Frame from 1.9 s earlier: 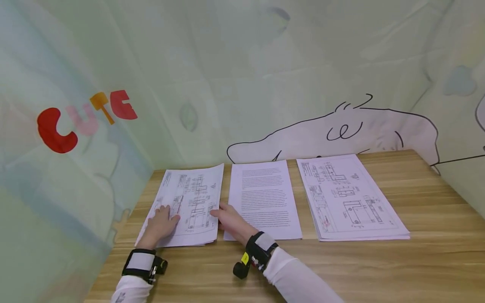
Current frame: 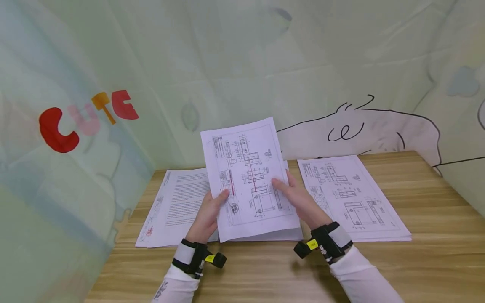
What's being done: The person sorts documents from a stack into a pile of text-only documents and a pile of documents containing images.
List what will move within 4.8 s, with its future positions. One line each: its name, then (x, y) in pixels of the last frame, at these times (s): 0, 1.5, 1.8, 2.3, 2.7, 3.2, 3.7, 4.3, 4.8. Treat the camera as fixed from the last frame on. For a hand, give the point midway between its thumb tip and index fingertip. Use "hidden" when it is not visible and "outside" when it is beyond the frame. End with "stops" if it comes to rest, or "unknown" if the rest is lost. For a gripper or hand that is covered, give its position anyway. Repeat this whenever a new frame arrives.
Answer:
technical drawing sheet with red lines: (249, 179) (343, 186) (344, 191) (345, 193) stops
left hand: (234, 185) (321, 201) (324, 205) (321, 214) (320, 213) (322, 210) (298, 199) (238, 188) (205, 201)

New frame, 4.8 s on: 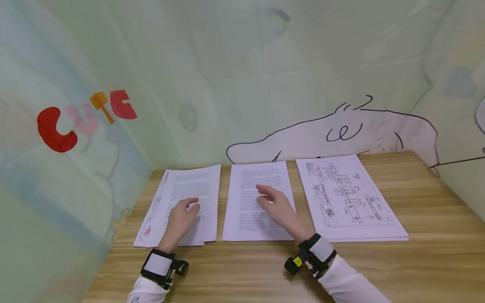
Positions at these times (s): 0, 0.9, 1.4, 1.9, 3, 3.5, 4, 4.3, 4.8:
plain text sheet: (189, 195) (189, 201) (197, 201) (210, 188) (259, 179) (264, 185) (261, 196) stops
left hand: (204, 201) (181, 204) (187, 205) (186, 195) (242, 185) (245, 191) (236, 196) stops
right hand: (262, 191) (220, 200) (222, 206) (238, 196) (287, 181) (294, 182) (294, 189) (295, 191) (292, 197)

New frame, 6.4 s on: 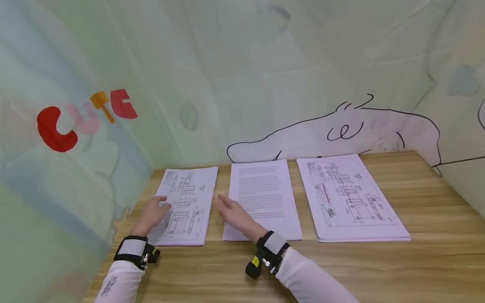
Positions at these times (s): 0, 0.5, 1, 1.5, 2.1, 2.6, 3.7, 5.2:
technical drawing sheet with red stamp: (182, 203) (182, 203) (185, 202) (187, 203) (190, 204) (191, 203) (185, 203) (244, 179)
left hand: (173, 201) (169, 206) (174, 208) (182, 210) (183, 210) (181, 207) (161, 202) (223, 183)
right hand: (222, 197) (221, 201) (218, 203) (215, 202) (221, 201) (224, 198) (222, 201) (269, 177)

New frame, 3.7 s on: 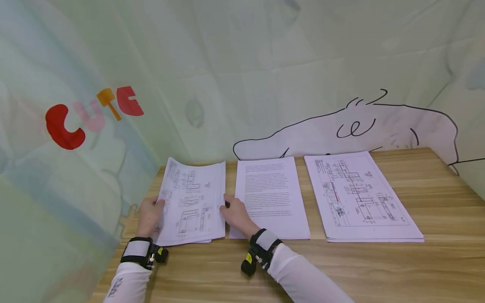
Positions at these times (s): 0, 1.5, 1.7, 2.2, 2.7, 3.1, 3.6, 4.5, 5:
technical drawing sheet with red stamp: (192, 201) (250, 178) (265, 178) (313, 174) (347, 177) (353, 191) (353, 193) (358, 194) (358, 194)
left hand: (167, 199) (229, 181) (246, 182) (293, 180) (319, 187) (328, 194) (329, 201) (308, 189) (244, 184)
right hand: (228, 199) (277, 175) (291, 173) (341, 170) (384, 171) (391, 182) (390, 189) (359, 173) (304, 182)

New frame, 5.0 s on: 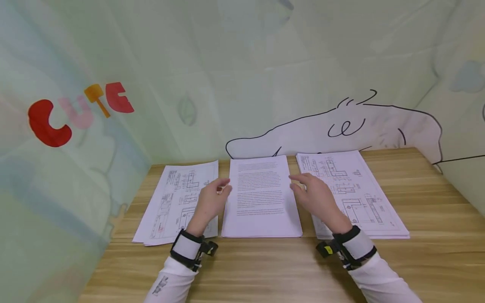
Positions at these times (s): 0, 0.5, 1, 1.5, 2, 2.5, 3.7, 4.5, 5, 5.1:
technical drawing sheet with faint red stamp: (183, 200) (183, 200) (183, 200) (186, 200) (190, 199) (195, 191) (260, 175) (333, 169) (345, 184) (346, 186)
left hand: (236, 182) (195, 193) (178, 198) (173, 200) (176, 199) (173, 191) (241, 182) (304, 177) (319, 197) (319, 203)
right hand: (296, 181) (254, 187) (229, 195) (220, 194) (220, 202) (230, 196) (285, 176) (365, 172) (376, 182) (376, 183)

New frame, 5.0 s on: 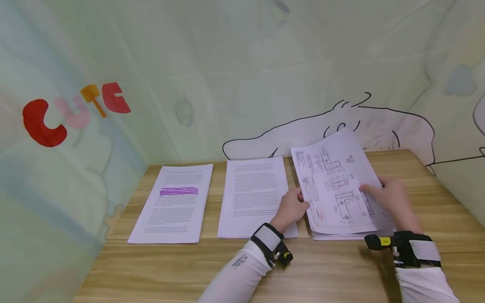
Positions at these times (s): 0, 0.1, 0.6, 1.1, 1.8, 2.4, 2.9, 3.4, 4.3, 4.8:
technical drawing sheet with faint red stamp: (337, 184) (338, 187) (339, 193) (340, 192) (346, 192) stops
text sheet with purple highlighting: (174, 201) (174, 201) (174, 201) (174, 201) (174, 201) (174, 201) (174, 201) (174, 201) (189, 198) (193, 194)
left hand: (313, 197) (313, 203) (313, 211) (315, 210) (265, 188) (194, 187) (165, 199) (163, 206) (173, 207) (176, 201)
right hand: (369, 183) (369, 184) (375, 190) (370, 192) (322, 178) (277, 180) (241, 188) (218, 201) (215, 202) (221, 202)

